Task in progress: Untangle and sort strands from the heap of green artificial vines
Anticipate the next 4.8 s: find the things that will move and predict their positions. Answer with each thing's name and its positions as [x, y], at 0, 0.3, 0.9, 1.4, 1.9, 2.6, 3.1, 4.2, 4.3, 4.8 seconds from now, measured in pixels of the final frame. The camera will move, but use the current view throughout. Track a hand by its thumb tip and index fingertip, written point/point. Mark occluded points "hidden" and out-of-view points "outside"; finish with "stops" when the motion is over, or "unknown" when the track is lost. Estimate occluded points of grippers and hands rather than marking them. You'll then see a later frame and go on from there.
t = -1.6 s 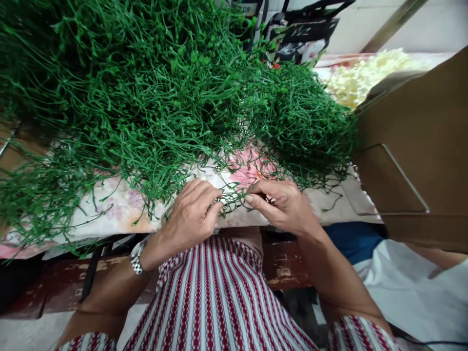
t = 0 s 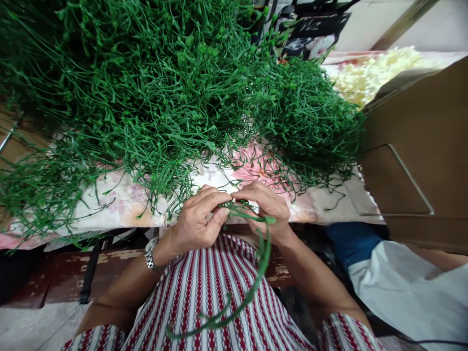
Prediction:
green artificial vine strand: [243, 213] [242, 199] [241, 239] [241, 220] [222, 206] [223, 203] [224, 195] [232, 193] [232, 195] [236, 203]
left hand: [227, 209]/[235, 201] [225, 207]/[227, 214] [219, 227]/[207, 243] [239, 222]/[234, 224] [224, 188]/[218, 200] [231, 183]/[224, 194] [232, 169]/[232, 180] [238, 176]/[236, 188] [234, 176]/[234, 187] [236, 179]/[233, 191]
right hand: [237, 206]/[231, 196] [239, 205]/[231, 200] [253, 237]/[254, 247] [237, 223]/[248, 229] [224, 210]/[233, 221] [234, 213]/[234, 219] [265, 207]/[257, 214] [232, 203]/[234, 213] [233, 207]/[235, 217] [240, 216]/[242, 228]

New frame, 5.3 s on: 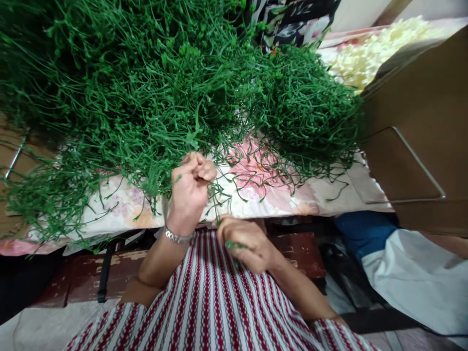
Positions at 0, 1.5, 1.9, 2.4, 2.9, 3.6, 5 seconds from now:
green artificial vine strand: [208, 185] [243, 192] [246, 194] [243, 198] [203, 200] [234, 201] [238, 194]
left hand: [212, 159]/[206, 172] [239, 189]/[249, 190] [239, 192]/[249, 195] [240, 196]/[246, 201] [207, 203]/[211, 218] [236, 188]/[231, 193] [241, 188]/[229, 199]
right hand: [242, 231]/[243, 240] [255, 193]/[251, 177] [262, 193]/[250, 186] [246, 199]/[246, 199] [286, 224]/[286, 233] [238, 197]/[238, 202] [251, 190]/[247, 187]

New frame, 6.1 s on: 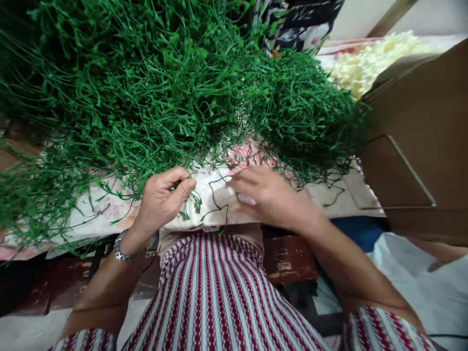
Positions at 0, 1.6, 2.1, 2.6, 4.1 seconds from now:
green artificial vine strand: [192, 200] hidden hidden hidden outside
left hand: [192, 184]/[187, 193] [227, 223]/[226, 229] unknown

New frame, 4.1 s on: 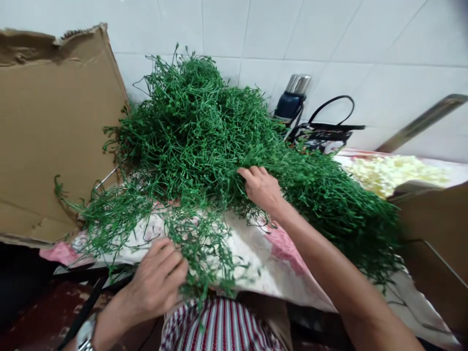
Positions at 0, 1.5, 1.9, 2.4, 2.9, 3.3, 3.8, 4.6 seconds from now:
tangled clump of green vines: [203, 249] [220, 242] [212, 246] [294, 260] [297, 289] [296, 300] [288, 276] [277, 257]
left hand: [171, 268]/[188, 266] [238, 277]/[239, 275] [186, 250]/[193, 252] [192, 219]/[196, 216] [281, 277]/[294, 282] [270, 286]/[285, 293] [263, 266]/[272, 274] [260, 259]/[262, 262]
right hand: [250, 182]/[239, 173] [216, 225]/[226, 233] [283, 195]/[283, 206] [328, 266]/[336, 279] [302, 287]/[309, 295] [290, 263]/[286, 274] [346, 308]/[327, 276] [292, 274]/[297, 257]

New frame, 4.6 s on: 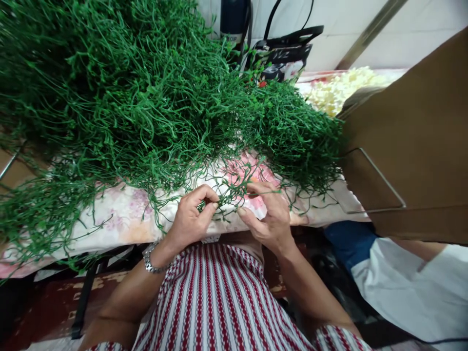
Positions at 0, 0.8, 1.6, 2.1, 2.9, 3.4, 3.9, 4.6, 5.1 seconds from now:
tangled clump of green vines: [228, 196] [230, 198] [228, 210] [226, 208] [224, 225] [220, 217] [196, 218] [208, 206] [220, 211]
left hand: [214, 202]/[215, 204] [217, 208]/[226, 209] [220, 205]/[229, 200] [216, 201]/[220, 207] [206, 219]/[212, 227] [209, 212]/[210, 218] [190, 218]/[198, 227] [205, 198]/[209, 201] [212, 216]/[222, 221]
right hand: [243, 206]/[246, 190] [232, 208]/[229, 212] [236, 202]/[231, 199] [234, 208]/[229, 196] [229, 221]/[231, 229] [225, 210]/[225, 211] [243, 232]/[249, 240] [213, 205]/[210, 196] [219, 193]/[217, 200]

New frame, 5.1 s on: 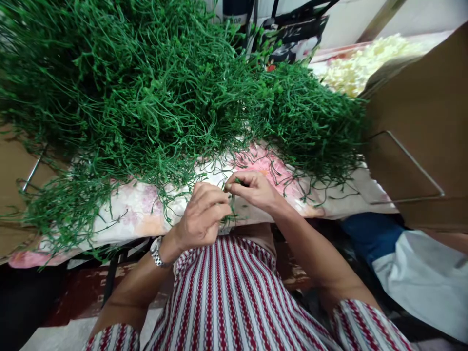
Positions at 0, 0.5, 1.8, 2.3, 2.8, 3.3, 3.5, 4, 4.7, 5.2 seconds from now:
tangled clump of green vines: [229, 205] [218, 208] [223, 215] [226, 222] [210, 209] [216, 207] [212, 213] [218, 218] [215, 211] [228, 188]
small bunch of green sprigs: hidden [274, 169] [245, 183] [235, 220] [271, 182] [228, 197] [228, 203] [229, 202] [467, 41] hidden
left hand: [221, 210]/[232, 215] [215, 189]/[217, 192] [219, 204]/[225, 210] [212, 217]/[213, 228] [211, 188]/[214, 189] [214, 191]/[221, 193] [214, 192]/[215, 197] [221, 202]/[222, 203] [210, 188]/[212, 192] [237, 169]/[239, 173]
right hand: [227, 188]/[226, 194] [247, 176]/[241, 170] [236, 188]/[232, 193] [229, 220]/[237, 224] [257, 178]/[257, 185] [212, 203]/[219, 203] [215, 208]/[229, 212] [214, 206]/[222, 211] [408, 51]/[387, 65] [248, 181]/[243, 170]

